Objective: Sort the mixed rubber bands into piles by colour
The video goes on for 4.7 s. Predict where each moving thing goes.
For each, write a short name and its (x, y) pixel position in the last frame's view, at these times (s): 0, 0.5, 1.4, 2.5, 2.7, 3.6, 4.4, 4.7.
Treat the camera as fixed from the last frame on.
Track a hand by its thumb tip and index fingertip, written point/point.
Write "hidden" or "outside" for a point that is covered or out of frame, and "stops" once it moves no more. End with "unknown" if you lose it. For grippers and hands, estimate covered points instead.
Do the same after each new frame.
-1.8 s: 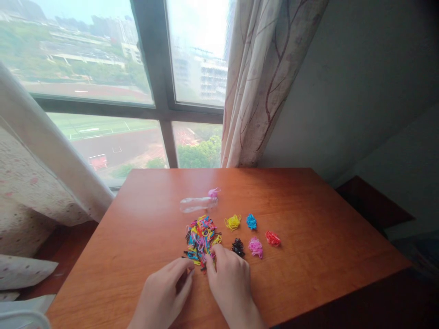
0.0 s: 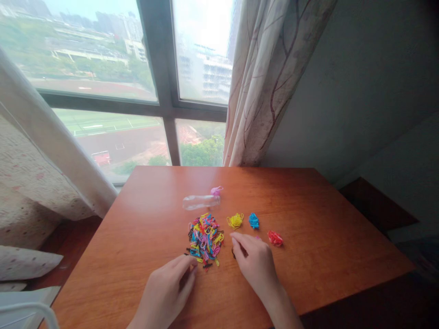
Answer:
blue rubber band: hidden (192, 251) (193, 256) (253, 214) hidden hidden hidden hidden
left hand: (191, 269)/(198, 271) (189, 257)/(195, 250) (186, 259)/(192, 258) (249, 215)/(252, 215) (231, 222)/(234, 221) (191, 266)/(197, 260) (193, 267)/(196, 265) (192, 267)/(196, 266)
right hand: (238, 239)/(229, 240) (227, 275)/(217, 277) (226, 276)/(216, 277) (226, 276)/(217, 279) (226, 276)/(217, 279) (219, 270)/(210, 264) (218, 269)/(211, 268) (218, 268)/(212, 274)

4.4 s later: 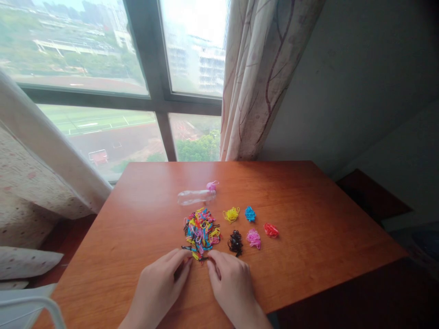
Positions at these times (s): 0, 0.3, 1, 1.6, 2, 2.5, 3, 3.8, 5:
black rubber band: (204, 259) (204, 261) (237, 254) hidden hidden hidden hidden hidden hidden
red rubber band: hidden hidden (202, 261) (202, 261) (202, 261) (204, 262) (271, 233) hidden hidden
yellow rubber band: (195, 256) (195, 256) (195, 256) (195, 256) (195, 256) (194, 257) (193, 257) (193, 257) (230, 210)
left hand: (188, 261)/(192, 260) (188, 261)/(192, 260) (187, 262)/(192, 260) (187, 261)/(191, 260) (187, 261)/(192, 261) (188, 261)/(192, 262) (187, 261)/(191, 262) (187, 259)/(192, 253) (223, 210)/(225, 212)
right hand: (214, 262)/(207, 261) (214, 261)/(208, 267) (243, 256)/(239, 257) (224, 265)/(218, 269) (205, 264)/(206, 266) (212, 263)/(208, 272) (276, 235)/(275, 236) (236, 260)/(231, 263) (233, 266)/(228, 269)

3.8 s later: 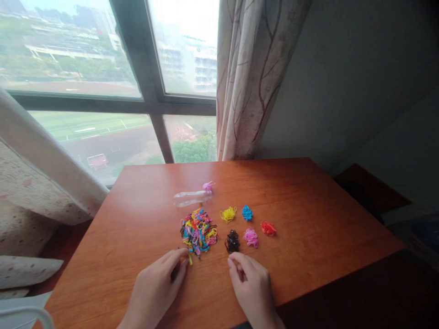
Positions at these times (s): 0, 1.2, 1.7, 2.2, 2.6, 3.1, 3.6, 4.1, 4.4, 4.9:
yellow rubber band: (190, 259) (226, 210) hidden hidden hidden hidden hidden hidden hidden hidden
blue rubber band: hidden hidden hidden (205, 250) (202, 252) (251, 216) (250, 211) hidden hidden hidden
left hand: (184, 261)/(189, 255) (219, 211)/(222, 212) (192, 233)/(196, 231) (177, 254)/(177, 250) (176, 255)/(179, 252) (176, 254)/(179, 253) (175, 255)/(179, 252) (176, 255)/(179, 252) (175, 256)/(179, 254) (175, 261)/(175, 258)
right hand: (233, 261)/(228, 263) (230, 267)/(225, 269) (228, 265)/(221, 269) (212, 256)/(209, 253) (210, 255)/(207, 262) (257, 217)/(255, 221) (257, 212)/(256, 215) (255, 214)/(253, 217) (239, 240)/(234, 243) (221, 268)/(215, 273)

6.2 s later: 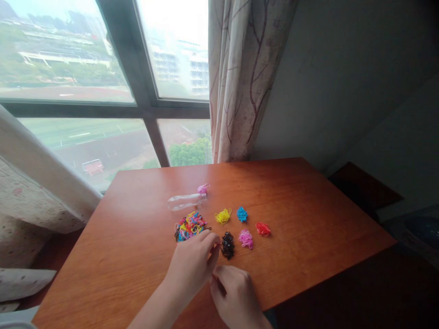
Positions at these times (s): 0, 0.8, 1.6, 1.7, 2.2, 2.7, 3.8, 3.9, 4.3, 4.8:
red rubber band: hidden hidden hidden hidden hidden hidden (200, 255) (199, 255) (232, 244) (267, 233)
left hand: (213, 245)/(216, 250) (189, 250)/(192, 251) (174, 259)/(178, 258) (173, 260)/(178, 258) (173, 262)/(179, 259) stops
right hand: (217, 275)/(214, 288) (216, 275)/(212, 285) (206, 257)/(211, 239) (204, 258)/(206, 241) (201, 266)/(194, 259) (204, 264)/(198, 257) (206, 258)/(200, 260) (207, 258)/(201, 260) (236, 247)/(234, 250) (272, 237)/(271, 236)

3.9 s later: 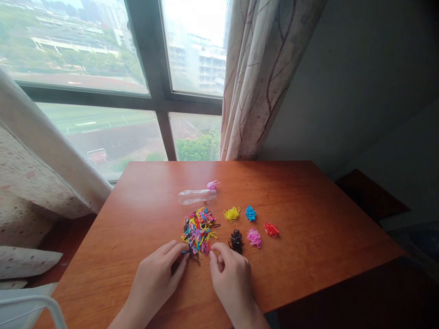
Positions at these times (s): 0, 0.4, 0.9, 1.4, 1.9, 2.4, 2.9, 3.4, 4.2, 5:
red rubber band: (209, 249) (241, 241) (275, 233) hidden hidden hidden hidden hidden hidden hidden
black rubber band: hidden (196, 260) (196, 260) (196, 260) (196, 260) (201, 250) (201, 250) (231, 240) hidden hidden
left hand: (186, 255)/(190, 253) (186, 255)/(189, 253) (185, 255)/(188, 252) (185, 255)/(188, 252) (187, 257)/(194, 255) (201, 249)/(203, 251) (200, 249)/(202, 251) (223, 238)/(227, 243) (183, 252)/(186, 245) (193, 258)/(193, 262)
right hand: (217, 253)/(211, 254) (247, 245)/(243, 246) (280, 237)/(278, 236) (273, 240)/(272, 238) (223, 261)/(216, 265) (224, 263)/(217, 268) (223, 265)/(217, 270) (226, 266)/(219, 273) (222, 263)/(217, 268) (213, 255)/(209, 256)

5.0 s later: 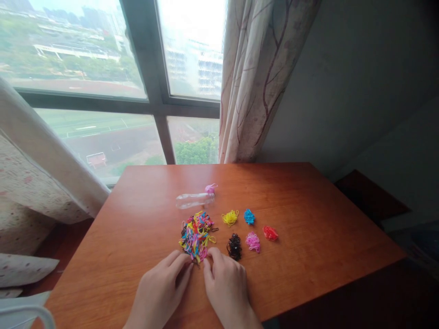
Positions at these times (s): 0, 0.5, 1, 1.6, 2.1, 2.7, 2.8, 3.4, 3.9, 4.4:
pink rubber band: (203, 256) (204, 255) (203, 255) (203, 254) (202, 255) (225, 254) (241, 250) (257, 253) hidden hidden
right hand: (211, 261)/(207, 261) (210, 257)/(205, 259) (210, 256)/(206, 261) (212, 260)/(207, 252) (208, 259)/(205, 256) (230, 256)/(228, 262) (245, 253)/(244, 258) (261, 252)/(260, 259) (246, 260)/(243, 264) (213, 266)/(207, 272)

